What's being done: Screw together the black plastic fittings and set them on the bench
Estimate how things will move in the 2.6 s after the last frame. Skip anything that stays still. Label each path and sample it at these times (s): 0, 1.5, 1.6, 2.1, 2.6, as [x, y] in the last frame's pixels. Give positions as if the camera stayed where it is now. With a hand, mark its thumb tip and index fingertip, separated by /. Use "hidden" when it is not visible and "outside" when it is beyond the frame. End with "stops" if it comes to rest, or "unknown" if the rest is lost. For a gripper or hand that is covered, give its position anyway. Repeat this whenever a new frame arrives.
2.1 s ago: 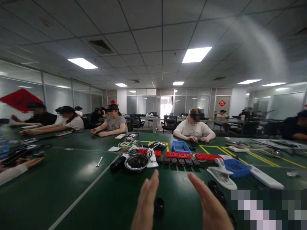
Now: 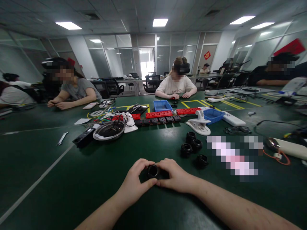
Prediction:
black plastic threaded fitting: [153, 172] [159, 172] stops
left hand: [154, 177]/[155, 164] [157, 184]/[157, 166] [158, 184]/[157, 166] [159, 184]/[157, 167] [160, 186]/[155, 170]
right hand: [157, 184]/[154, 172] [159, 184]/[154, 174] [159, 184]/[155, 175] [155, 187]/[152, 173] [153, 186]/[160, 176]

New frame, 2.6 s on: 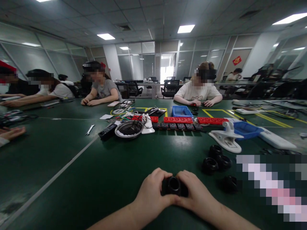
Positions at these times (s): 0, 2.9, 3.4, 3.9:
black plastic threaded fitting: [174, 185] [170, 179] stops

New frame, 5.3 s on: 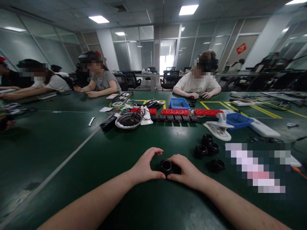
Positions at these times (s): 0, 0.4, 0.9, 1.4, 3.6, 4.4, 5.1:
left hand: [167, 179]/[165, 154] [168, 176]/[167, 163] [166, 171]/[171, 159] [167, 170]/[167, 159] [168, 166]/[167, 160] [168, 173]/[167, 158] [166, 181]/[171, 165]

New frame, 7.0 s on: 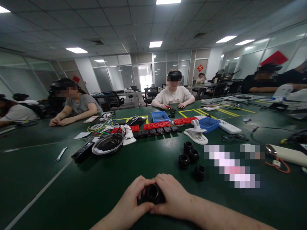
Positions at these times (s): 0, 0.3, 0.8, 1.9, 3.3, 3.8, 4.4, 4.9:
left hand: [151, 204]/[156, 184] [150, 205]/[155, 186] [150, 203]/[155, 184] [150, 204]/[153, 187] [151, 204]/[155, 186] [153, 197]/[150, 179] [151, 200]/[153, 183] [152, 200]/[153, 182]
right hand: [152, 215]/[153, 190] [155, 213]/[155, 194] [153, 217]/[152, 189] [154, 213]/[158, 193] [157, 209]/[156, 192] [155, 210]/[149, 182] [155, 208]/[155, 190] [158, 210]/[155, 192]

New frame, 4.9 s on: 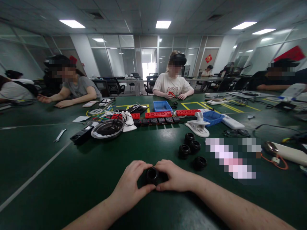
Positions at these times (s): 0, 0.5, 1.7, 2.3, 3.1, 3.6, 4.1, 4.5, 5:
black plastic threaded fitting: [152, 175] [151, 175] [150, 178] [150, 177] [150, 176] [151, 178] [151, 183] [150, 177] [151, 181]
left hand: [152, 185]/[153, 168] [151, 185]/[152, 168] [154, 193]/[155, 173] [153, 190]/[152, 172] [153, 191]/[152, 171] [155, 193]/[152, 174] [153, 198]/[153, 177] [154, 188]/[150, 173] [154, 195]/[154, 175]
right hand: [157, 193]/[154, 177] [150, 197]/[154, 173] [155, 193]/[155, 180] [151, 194]/[150, 175] [151, 193]/[150, 175] [153, 195]/[156, 180] [158, 198]/[153, 184] [149, 192]/[156, 181] [156, 197]/[155, 182]

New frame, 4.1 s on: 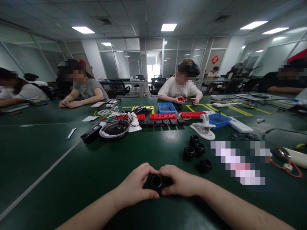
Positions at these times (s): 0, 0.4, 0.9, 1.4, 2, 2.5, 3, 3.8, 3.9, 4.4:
black plastic threaded fitting: [156, 182] [155, 177] [156, 180] [154, 176] [155, 178] [155, 178] [154, 175] stops
left hand: [158, 196]/[158, 177] [159, 187]/[155, 173] [159, 194]/[159, 175] [158, 186]/[156, 172] [159, 190]/[157, 173] [159, 190]/[158, 172] [159, 183]/[154, 164] [165, 195]/[153, 207] [165, 195]/[153, 206] [165, 192]/[153, 205]
right hand: [162, 198]/[158, 184] [154, 192]/[161, 181] [161, 196]/[160, 182] [164, 180]/[163, 173] [173, 163]/[175, 164] [170, 166]/[174, 164] [169, 167]/[173, 166] [160, 187]/[166, 184] stops

